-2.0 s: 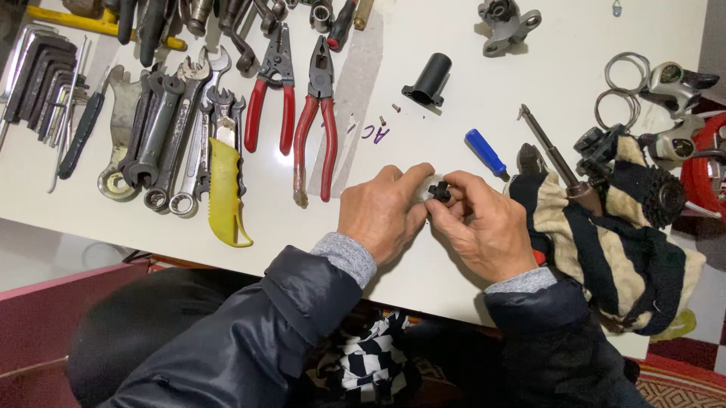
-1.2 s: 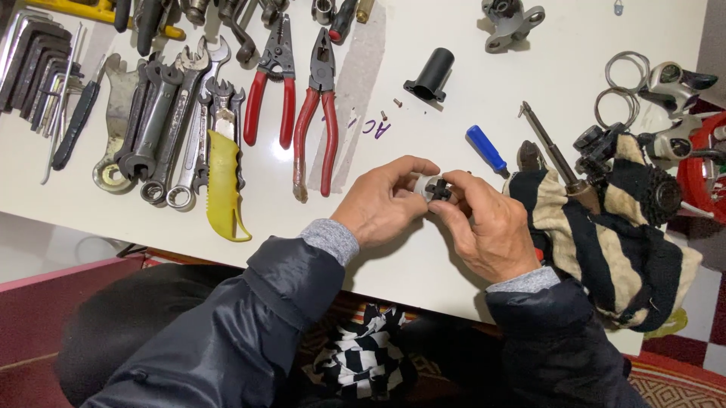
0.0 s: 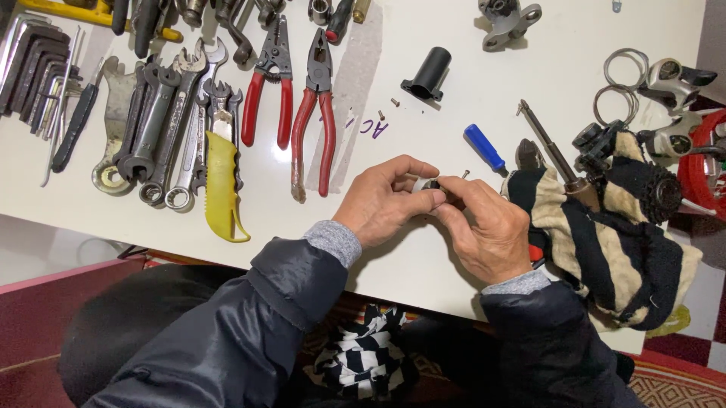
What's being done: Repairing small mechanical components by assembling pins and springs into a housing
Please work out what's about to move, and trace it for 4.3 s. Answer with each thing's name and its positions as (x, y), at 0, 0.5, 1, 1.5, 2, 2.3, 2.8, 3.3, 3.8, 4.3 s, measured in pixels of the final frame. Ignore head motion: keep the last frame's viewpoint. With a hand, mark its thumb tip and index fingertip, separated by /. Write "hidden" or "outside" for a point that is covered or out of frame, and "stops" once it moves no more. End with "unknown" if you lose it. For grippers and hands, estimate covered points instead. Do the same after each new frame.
left hand: (436, 197)/(430, 178) (431, 194)/(432, 178) (436, 189)/(436, 178) (427, 188)/(434, 178) (427, 181)/(439, 174) (428, 181)/(439, 173) (426, 196)/(434, 185) (426, 199)/(434, 187) stops

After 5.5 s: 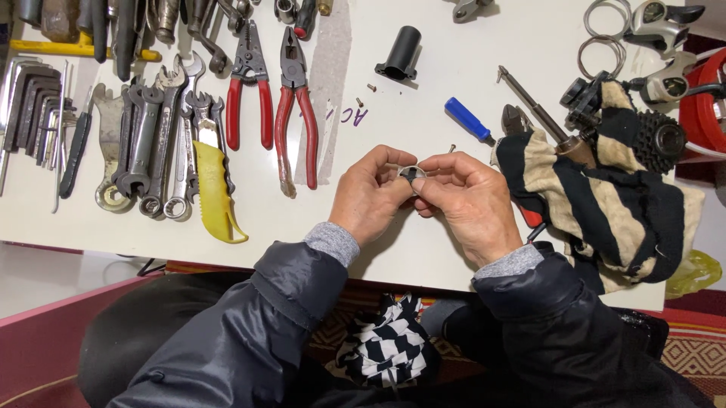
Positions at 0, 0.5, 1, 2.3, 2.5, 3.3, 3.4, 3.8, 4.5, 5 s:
left hand: (412, 182)/(409, 166) (406, 183)/(408, 165) (411, 183)/(413, 164) (411, 192)/(420, 165) (408, 192)/(419, 165) (402, 187)/(409, 160) (398, 186)/(406, 157) (397, 192)/(402, 156) stops
right hand: (411, 182)/(420, 166) (419, 179)/(420, 167) (413, 181)/(419, 167) (417, 183)/(424, 170) (417, 183)/(423, 169) (459, 192)/(455, 182) (454, 185)/(448, 177) (440, 183)/(433, 180) (428, 188)/(439, 193) (439, 178)/(434, 179)

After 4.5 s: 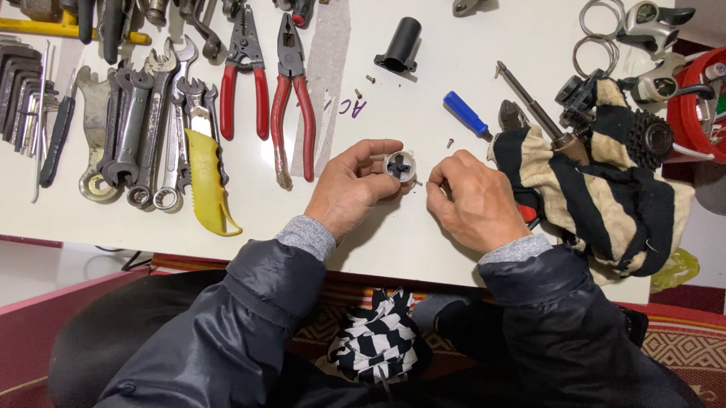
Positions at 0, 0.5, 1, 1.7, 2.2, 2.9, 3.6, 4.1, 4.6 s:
white round plastic housing: (400, 167) (401, 167) (407, 174) stops
black cross-shaped plastic insert: (399, 167) (400, 167) (407, 173) (413, 176) stops
left hand: (397, 187)/(402, 149) (398, 187)/(403, 150) (407, 191)/(411, 153) stops
right hand: (428, 182)/(438, 187) (440, 170)/(436, 171) (427, 178)/(428, 155) (430, 181)/(422, 162) (427, 185)/(418, 158) (428, 182)/(420, 160) (441, 174)/(436, 158) (430, 183)/(431, 176) (427, 183)/(428, 179)

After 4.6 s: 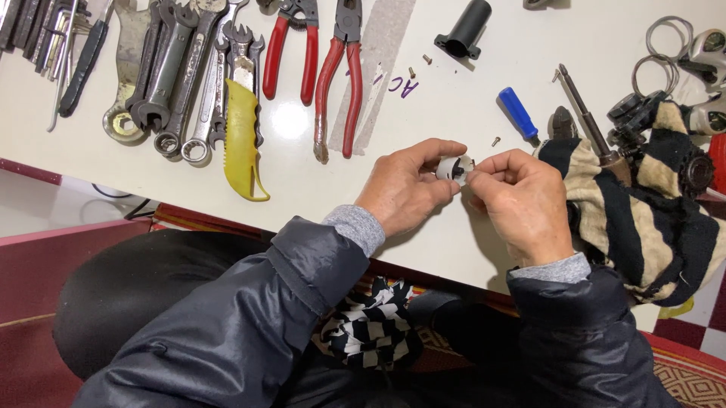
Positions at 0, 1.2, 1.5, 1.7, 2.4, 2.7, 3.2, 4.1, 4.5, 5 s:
white round plastic housing: (454, 170) (452, 168) (452, 168) (452, 167) (451, 167) (451, 167) (451, 167) (455, 165) (440, 153) (442, 161)
black cross-shaped plastic insert: (457, 170) (456, 168) (455, 168) (455, 167) (454, 167) (455, 167) (454, 166) (454, 163) (440, 152) (441, 159)
left hand: (451, 188)/(459, 151) (452, 191)/(459, 152) (452, 188)/(459, 151) (454, 189)/(460, 151) (451, 188)/(458, 152) (449, 189)/(456, 153) (452, 185)/(457, 150) (453, 183)/(459, 148) (438, 168)/(444, 129) (435, 167)/(446, 138)
right hand: (470, 180)/(471, 176) (467, 176)/(470, 170) (467, 175)/(470, 169) (467, 172)/(471, 168) (467, 174)/(472, 169) (468, 176)/(472, 170) (471, 176)/(472, 168) (484, 171)/(478, 161) (479, 181)/(481, 171) (457, 184)/(463, 186)

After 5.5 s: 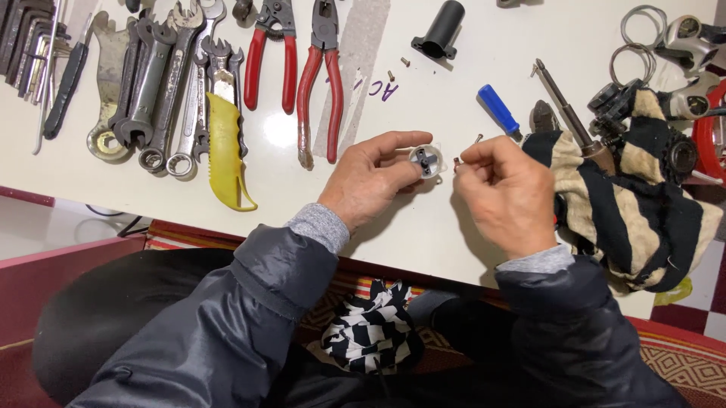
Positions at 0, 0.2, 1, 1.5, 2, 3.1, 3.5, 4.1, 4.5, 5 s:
white round plastic housing: (425, 161) (429, 163) (439, 169) (439, 171) (436, 168) (426, 160) (427, 160) (419, 154) stops
black cross-shaped plastic insert: (424, 160) (427, 162) (441, 170) (443, 171) (440, 169) (425, 159) (426, 159) (418, 153) stops
left hand: (423, 173)/(434, 140) (427, 177)/(439, 143) (441, 193)/(440, 153) (441, 193)/(436, 158) (437, 189)/(436, 155) (423, 170)/(421, 139) (423, 169)/(422, 140) (413, 163)/(413, 135) (414, 161)/(412, 134) (409, 164)/(406, 135)
right hand: (467, 169)/(465, 161) (472, 163)/(467, 152) (454, 173)/(460, 152) (450, 173)/(457, 148) (453, 169)/(457, 152) (470, 186)/(476, 173) (458, 178)/(462, 170) (459, 181)/(460, 172) (461, 182)/(463, 173) (461, 184)/(463, 178)

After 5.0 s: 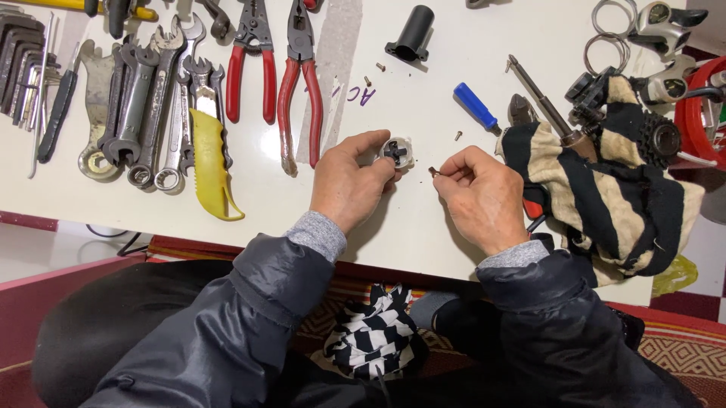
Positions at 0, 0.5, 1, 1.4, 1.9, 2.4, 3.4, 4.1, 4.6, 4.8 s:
small copper contact plate: (434, 172) (441, 168) (447, 172) (461, 216) (462, 222) (499, 217) hidden (549, 217) (556, 221) hidden
black and beige striped cloth: (602, 194) (602, 194) (602, 194) (602, 194) (602, 194) (588, 178) (593, 198) (590, 202) (598, 204) (597, 202)
left hand: (388, 165)/(385, 138) (390, 163)/(385, 136) (390, 156)/(379, 132) (460, 216)/(454, 208) (466, 232)/(466, 224) (498, 228)/(497, 208) (519, 233)/(505, 231) (538, 227)/(538, 218) (545, 232)/(543, 223) (552, 221)/(545, 212)
right hand: (441, 181)/(443, 176) (438, 183)/(444, 161) (445, 181)/(457, 167) (461, 230)/(482, 215) (528, 221)/(542, 204) (602, 195)/(608, 187) (550, 229)/(555, 227) (611, 211)/(602, 190) (606, 206)/(617, 194) (565, 222)/(587, 201)

